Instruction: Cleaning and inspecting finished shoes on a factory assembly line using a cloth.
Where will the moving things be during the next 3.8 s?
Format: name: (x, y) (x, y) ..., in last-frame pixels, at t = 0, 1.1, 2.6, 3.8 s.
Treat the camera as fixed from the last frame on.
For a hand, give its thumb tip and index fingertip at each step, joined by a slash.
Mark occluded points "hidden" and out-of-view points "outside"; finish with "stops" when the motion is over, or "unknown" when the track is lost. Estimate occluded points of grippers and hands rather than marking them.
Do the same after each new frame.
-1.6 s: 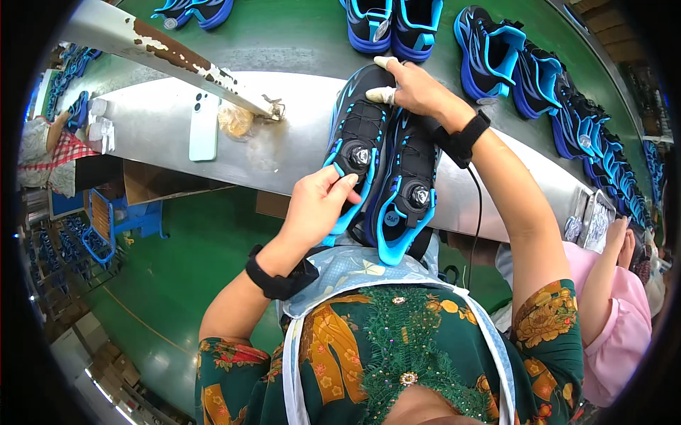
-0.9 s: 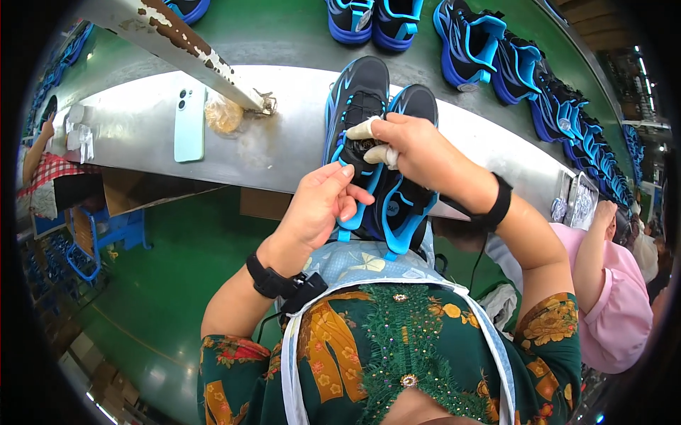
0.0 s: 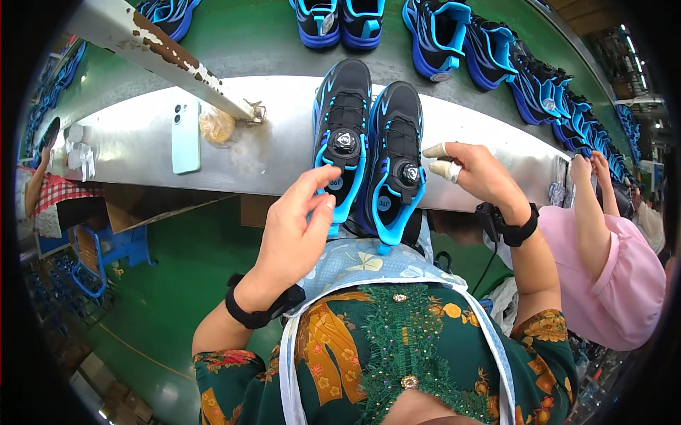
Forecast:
black and blue sneaker: (340, 138) (340, 148) (331, 164) (328, 169)
left hand: (326, 196)/(337, 177) (303, 183)/(324, 176) (336, 202)/(351, 211) (331, 196)/(358, 205)
right hand: (434, 168)/(427, 155) (352, 139)/(330, 132) (361, 190)/(335, 170) (344, 203)/(341, 179)

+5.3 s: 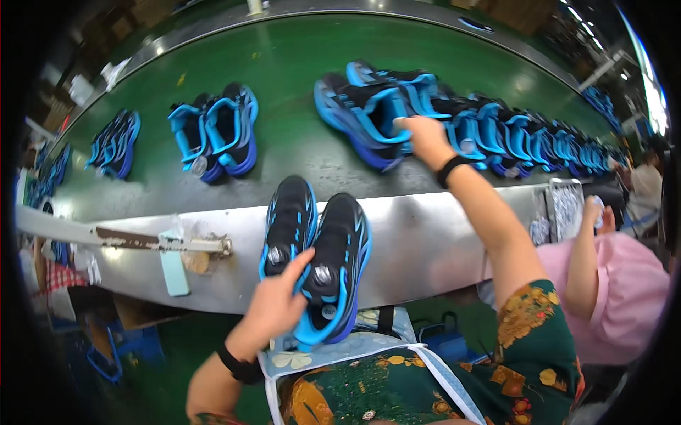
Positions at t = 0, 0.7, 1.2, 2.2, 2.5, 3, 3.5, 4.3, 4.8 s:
black and blue sneaker: (287, 242) (252, 141) stops
black and blue sneaker: (334, 266) (269, 143) stops
black and blue sneaker: (195, 138) (195, 138) (195, 138) (195, 138) (195, 138) (195, 138) (195, 138) (238, 257) (244, 275)
black and blue sneaker: (233, 129) (233, 129) (233, 129) (233, 129) (295, 249) (291, 255) (287, 257) (281, 263) (293, 266)
black and blue sneaker: (360, 120) (328, 139) stops
black and blue sneaker: (394, 89) (310, 141) stops
left hand: (302, 295)/(307, 247) (272, 246)/(270, 226) (266, 178)/(256, 157) (263, 316)/(273, 306) (282, 299)/(288, 299) (285, 285)/(293, 288) (272, 297)/(272, 288) (248, 276)/(259, 280) (247, 303)/(252, 307)
right hand: (407, 133)/(395, 123) (274, 195)/(263, 172) (278, 131)/(262, 93) (321, 265)/(293, 235) (304, 261)/(277, 263) (297, 268)/(269, 266) (288, 262)/(274, 242) (254, 264)/(241, 254) (302, 288)/(294, 267)

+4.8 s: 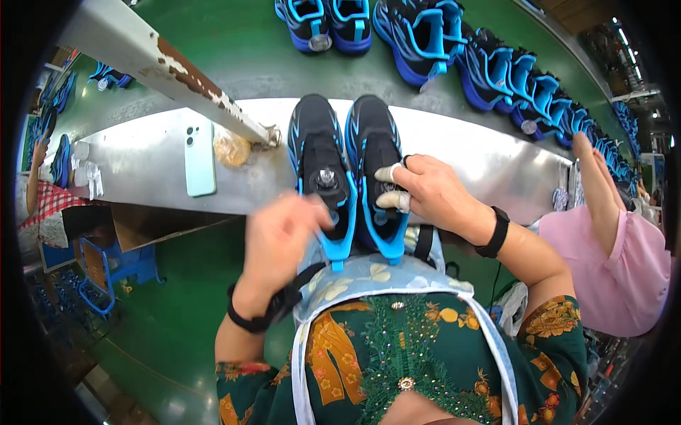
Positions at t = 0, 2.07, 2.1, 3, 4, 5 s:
left hand: (321, 214)/(323, 220) (331, 191)/(336, 165) (329, 190)/(334, 163) (328, 193)/(321, 152) (323, 205)/(341, 188) (326, 219)/(347, 218)
right hand: (387, 203)/(385, 176) (392, 200)/(397, 173) (392, 199)/(396, 171) (395, 199)/(390, 164) (353, 154)/(332, 127) (353, 201)/(349, 184)

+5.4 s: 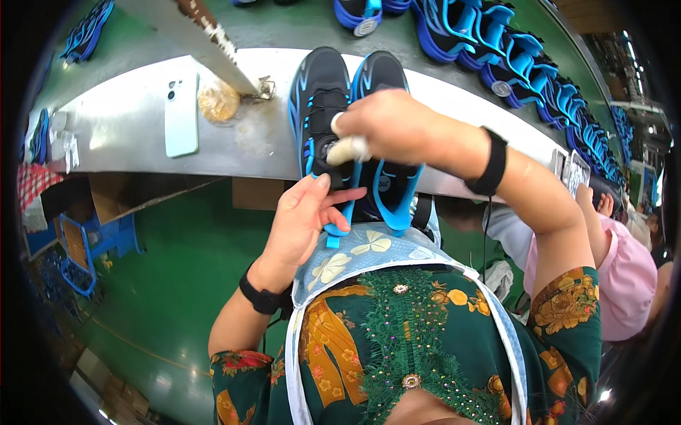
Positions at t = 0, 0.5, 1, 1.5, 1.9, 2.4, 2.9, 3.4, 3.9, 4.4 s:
black and blue sneaker: (322, 133) (332, 135) (301, 120) (307, 15) outside outside stops
black and blue sneaker: (386, 143) (387, 142) (340, 165) (358, 79) outside outside stops
black and blue sneaker: (359, 15) (359, 15) (359, 15) outside (400, 42) (312, 114) (312, 114) (312, 114) (330, 116) (339, 124)
black and blue sneaker: (395, 5) (395, 5) (395, 5) outside (449, 13) (411, 75) (415, 131) (420, 128) (419, 141) (419, 141)
left hand: (322, 179)/(344, 179) (359, 215)/(356, 163) (286, 191)/(315, 147) (285, 115)/(280, 66) outside (381, 168)/(383, 171) (389, 191)/(394, 180) (409, 155)/(413, 172) (328, 170)/(340, 164) (347, 150)/(357, 150)
right hand: (347, 154)/(357, 135) (401, 171)/(394, 146) (409, 119)/(399, 89) (380, 19)/(376, 14) (438, 64)/(423, 50) (458, 115)/(442, 85) (444, 151)/(412, 147) (434, 155)/(413, 134) (401, 93)/(357, 42) (364, 124)/(321, 114)

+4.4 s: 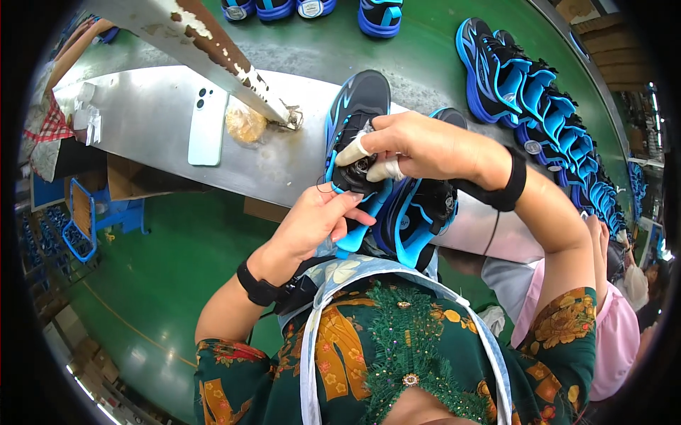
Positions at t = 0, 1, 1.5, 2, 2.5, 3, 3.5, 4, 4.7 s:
black and blue sneaker: (356, 159) (360, 179) (359, 181) (361, 180) (362, 183) (362, 183) (367, 184) stops
black and blue sneaker: (426, 197) (440, 192) (436, 192) (433, 189) (434, 192) (430, 190) (431, 190) (428, 189) (426, 187)
left hand: (358, 193)/(367, 193) (375, 216)/(385, 189) (364, 210)/(387, 183) (366, 211)/(388, 179) (360, 212)/(384, 186) (360, 209)/(383, 185) (370, 212)/(383, 185) (370, 214)/(381, 185) (371, 213)/(384, 179)
right hand: (376, 174)/(337, 160) (429, 224)/(439, 201) (436, 211)/(451, 193) (423, 220)/(431, 194) (423, 215)/(436, 192) (420, 219)/(441, 199) (427, 205)/(443, 190) (423, 219)/(438, 198) (418, 207)/(442, 191)

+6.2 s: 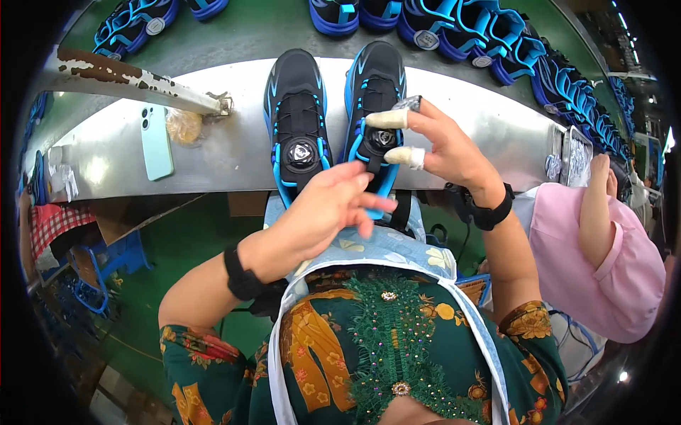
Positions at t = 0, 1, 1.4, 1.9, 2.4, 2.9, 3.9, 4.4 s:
black and blue sneaker: (298, 133) (298, 133) (297, 143) (297, 144) (306, 149) (317, 99) outside outside
black and blue sneaker: (376, 125) (377, 135) (377, 135) (377, 135) (377, 135) (376, 128) outside outside
black and blue sneaker: (334, 15) (334, 15) (334, 15) (334, 15) (334, 15) outside (323, 67) (318, 91)
black and blue sneaker: (380, 13) (380, 13) (380, 13) (380, 13) (380, 13) outside (388, 63) (383, 108)
left hand: (370, 180)/(382, 180) (307, 170)/(293, 142) (319, 168)/(321, 132) (308, 195)/(268, 135) (317, 223)/(299, 177) (347, 171)/(353, 102) (314, 35)/(317, 29) (390, 195)/(389, 192)
right hand: (389, 155)/(375, 115) (393, 123)/(386, 95) (335, 123)/(309, 98) (321, 172)/(291, 143) (398, 161)/(401, 114) (319, 9)/outside (349, 151)/(332, 117) (414, 137)/(364, 109)

